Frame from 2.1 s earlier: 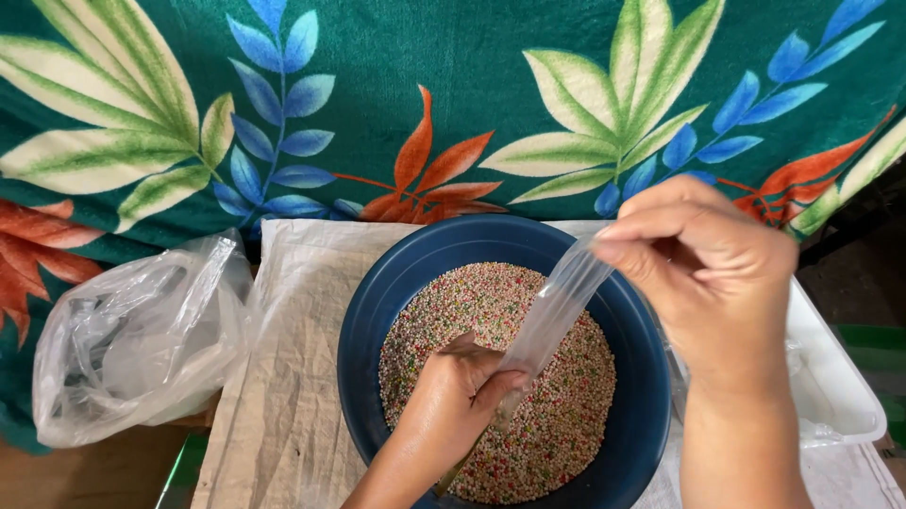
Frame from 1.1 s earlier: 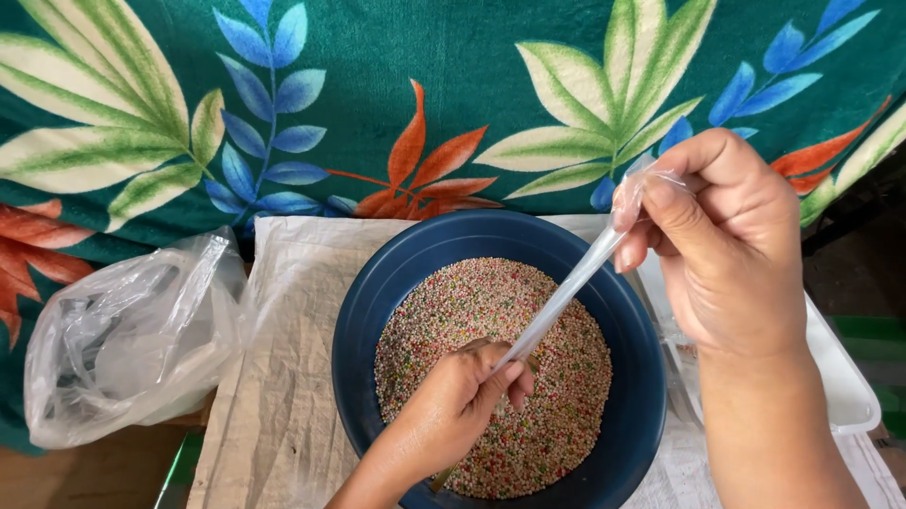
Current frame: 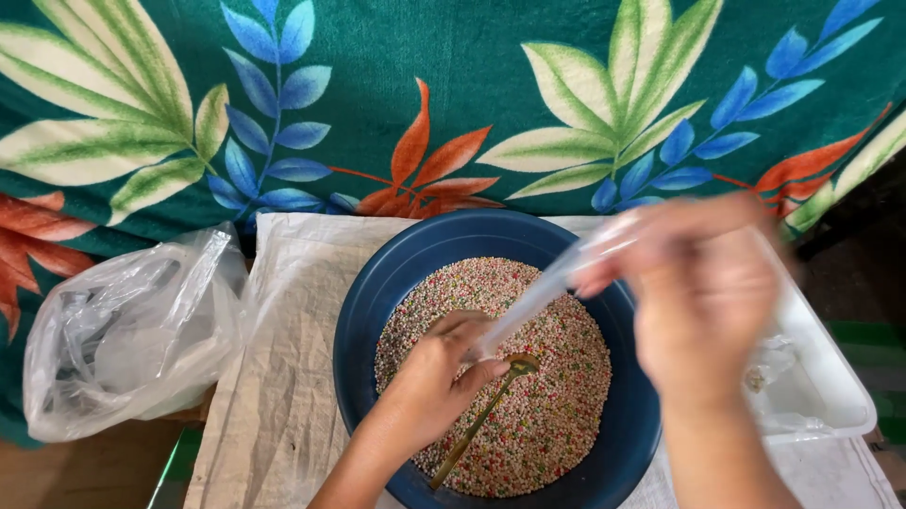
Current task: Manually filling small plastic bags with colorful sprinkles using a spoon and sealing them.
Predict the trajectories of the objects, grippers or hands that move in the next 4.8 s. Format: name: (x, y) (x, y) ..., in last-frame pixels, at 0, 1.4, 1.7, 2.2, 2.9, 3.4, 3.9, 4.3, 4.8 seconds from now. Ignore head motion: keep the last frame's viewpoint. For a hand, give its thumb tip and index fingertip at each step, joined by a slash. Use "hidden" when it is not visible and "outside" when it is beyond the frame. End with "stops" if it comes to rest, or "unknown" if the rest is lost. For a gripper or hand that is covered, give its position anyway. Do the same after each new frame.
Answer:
small clear plastic bag: (535, 300) (539, 262) (575, 310) (538, 352) (502, 412) (492, 329) (483, 336) (479, 350) (470, 347)
left hand: (506, 363)/(501, 333) (472, 354)/(486, 385) (497, 372)/(507, 405) (482, 398)/(466, 404) (538, 406)/(528, 369) (506, 354)/(501, 364) (503, 366)/(499, 372) (500, 397)/(495, 394) (494, 383)/(502, 366)
right hand: (608, 252)/(614, 251) (525, 344)/(494, 292) (507, 344)/(492, 385) (697, 257)/(675, 318) (573, 337)/(570, 390) (491, 405)/(487, 392) (504, 390)/(502, 381) (515, 380)/(512, 379) (512, 380)/(502, 354)

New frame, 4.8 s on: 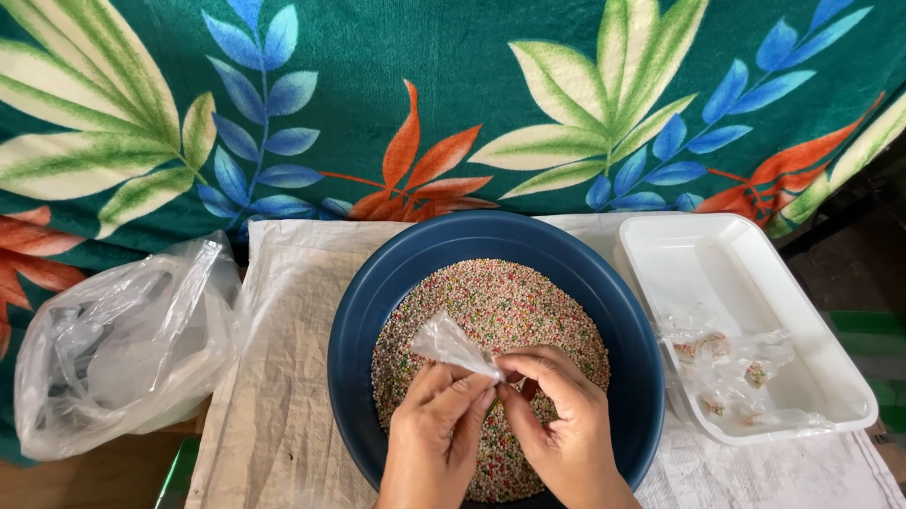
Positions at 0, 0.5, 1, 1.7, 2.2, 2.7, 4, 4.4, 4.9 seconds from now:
gold spoon: (478, 427) (478, 427) (478, 427) (478, 427) (478, 427) (478, 427) (508, 370) (549, 366) (567, 398)
small clear plastic bag: (464, 353) (469, 398) (459, 407) (479, 431) (478, 431) (586, 358) (706, 342) stops
small clear plastic bag: hidden hidden hidden hidden hidden hidden (408, 352) (457, 375) (468, 387)
left hand: (490, 390)/(498, 372) (481, 394)/(491, 373) (501, 403)/(492, 393) (486, 423)/(511, 430) (483, 411)/(507, 416) (463, 385)/(452, 369) (417, 355)/(411, 346) (449, 371)/(456, 375) (466, 394)/(454, 383)
right hand: (508, 386)/(497, 361) (509, 402)/(505, 398) (506, 403)/(518, 401) (532, 441)/(537, 420) (503, 438)/(520, 435) (625, 377)/(630, 374) (515, 423)/(492, 418) (585, 338)/(568, 345) (604, 334)/(584, 324)

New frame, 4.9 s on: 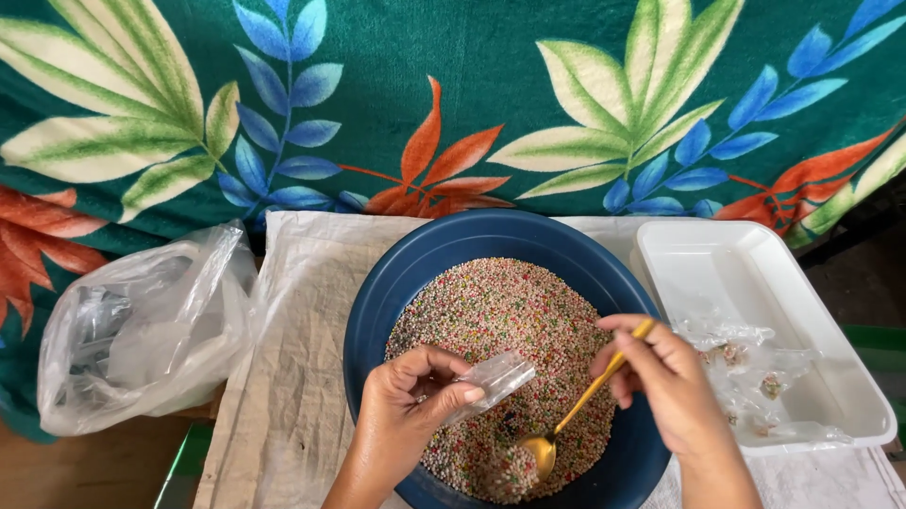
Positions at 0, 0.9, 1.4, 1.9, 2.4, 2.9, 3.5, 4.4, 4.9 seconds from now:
gold spoon: (583, 400) (667, 311) (549, 387) (658, 285) (577, 373) (525, 448) stops
small clear plastic bag: (484, 385) (476, 367) (473, 369) (479, 373) (472, 359) (518, 346) (582, 346) (532, 358) (526, 384)
left hand: (482, 391)/(470, 380) (473, 373)/(460, 372) (465, 363)/(462, 357) (471, 365)/(463, 368) (467, 355)/(457, 356) (502, 349)/(496, 348) (539, 386)/(540, 423) (510, 403)/(496, 428) (517, 396)/(491, 390)
right hand: (620, 337)/(600, 327) (842, 308)/(815, 279) (594, 352)/(579, 351) (788, 253)/(770, 243) (647, 459)/(606, 432) (547, 366)/(540, 335) (654, 273)/(663, 278) (500, 426)/(492, 374) (559, 394)/(574, 417)

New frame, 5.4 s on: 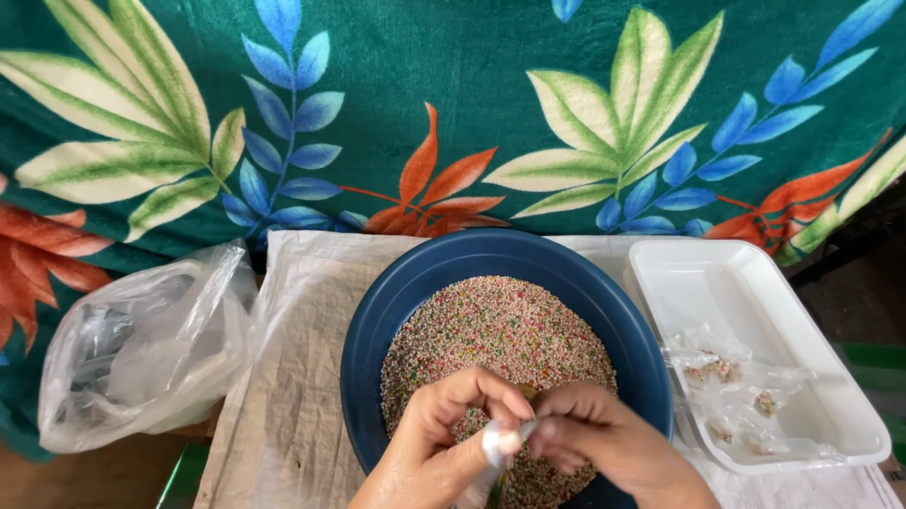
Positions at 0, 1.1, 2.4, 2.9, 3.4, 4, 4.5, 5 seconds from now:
small clear plastic bag: (503, 441) (501, 378) (511, 402) (509, 414) (498, 424) (492, 431) (501, 431) (517, 463)
left hand: (525, 430)/(526, 417) (510, 400)/(514, 396) (541, 430)/(513, 366) (525, 431)/(522, 402) (501, 440)/(494, 440) (528, 445)/(523, 435) (545, 455)/(542, 419) (521, 469)/(507, 466)
right hand: (534, 426)/(546, 458) (525, 393)/(520, 386) (526, 403)/(528, 405) (524, 414)/(531, 419) (517, 417)/(527, 434) (519, 427)/(525, 427) (518, 428)/(532, 421) (522, 467)/(527, 469)

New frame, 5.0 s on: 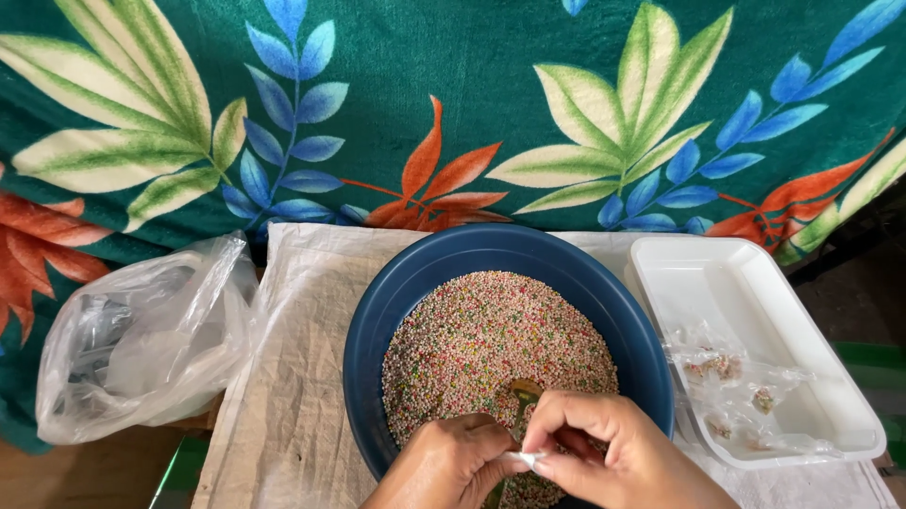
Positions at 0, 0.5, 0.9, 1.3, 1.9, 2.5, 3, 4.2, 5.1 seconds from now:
small clear plastic bag: (525, 458) (554, 458) (551, 444) (782, 319) hidden hidden hidden (707, 342) (707, 342)
wider clear plastic bag: hidden hidden hidden hidden hidden hidden hidden (476, 376) (457, 360)
large translucent carrier bag: (147, 342) (147, 342) (147, 342) (145, 343) (171, 333) (159, 344) stops
left hand: (530, 465)/(514, 461) (546, 471)/(514, 472) (545, 465)/(534, 446) (216, 297)/(191, 263) (157, 271)/(155, 274) (209, 320)/(205, 310) (205, 276)/(195, 275) (507, 488)/(490, 476) (444, 318)/(441, 300)
right hand: (530, 463)/(537, 465) (565, 459)/(565, 459) (588, 432)/(573, 436) (794, 331)/(789, 310) (682, 372)/(688, 342) (688, 390)/(701, 348) (665, 395)/(675, 354) (505, 405)/(489, 395) (519, 474)/(505, 466)

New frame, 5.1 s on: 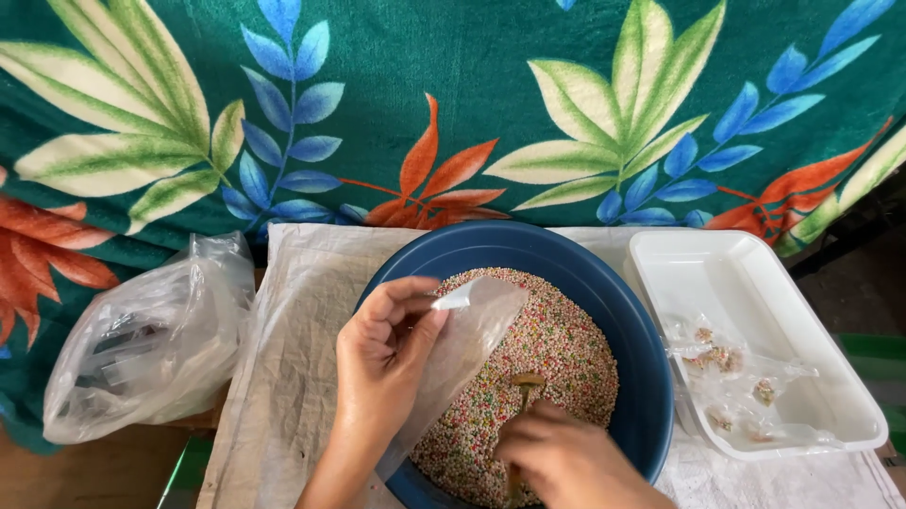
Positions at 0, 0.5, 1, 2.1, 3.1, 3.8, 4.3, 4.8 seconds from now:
gold spoon: (522, 402) (627, 356) (629, 369) (613, 364) (676, 339) (661, 328) (608, 359) (517, 437)
wider clear plastic bag: (453, 353) (509, 384) (504, 403) (464, 390) (462, 379) (465, 380) (459, 370) (521, 329)
left hand: (440, 312)/(436, 294) (527, 370)/(509, 368) (535, 377)/(512, 371) (474, 352)/(460, 386) (458, 336)/(434, 381) (462, 347)/(456, 386) (450, 326)/(451, 365) (518, 307)/(532, 274)
right hand: (518, 466)/(504, 458) (575, 362)/(555, 338) (564, 354)/(580, 382) (688, 344)/(669, 332) (800, 358)/(779, 342) (764, 330)/(744, 313) (651, 436)/(615, 418) (584, 353)/(577, 307)

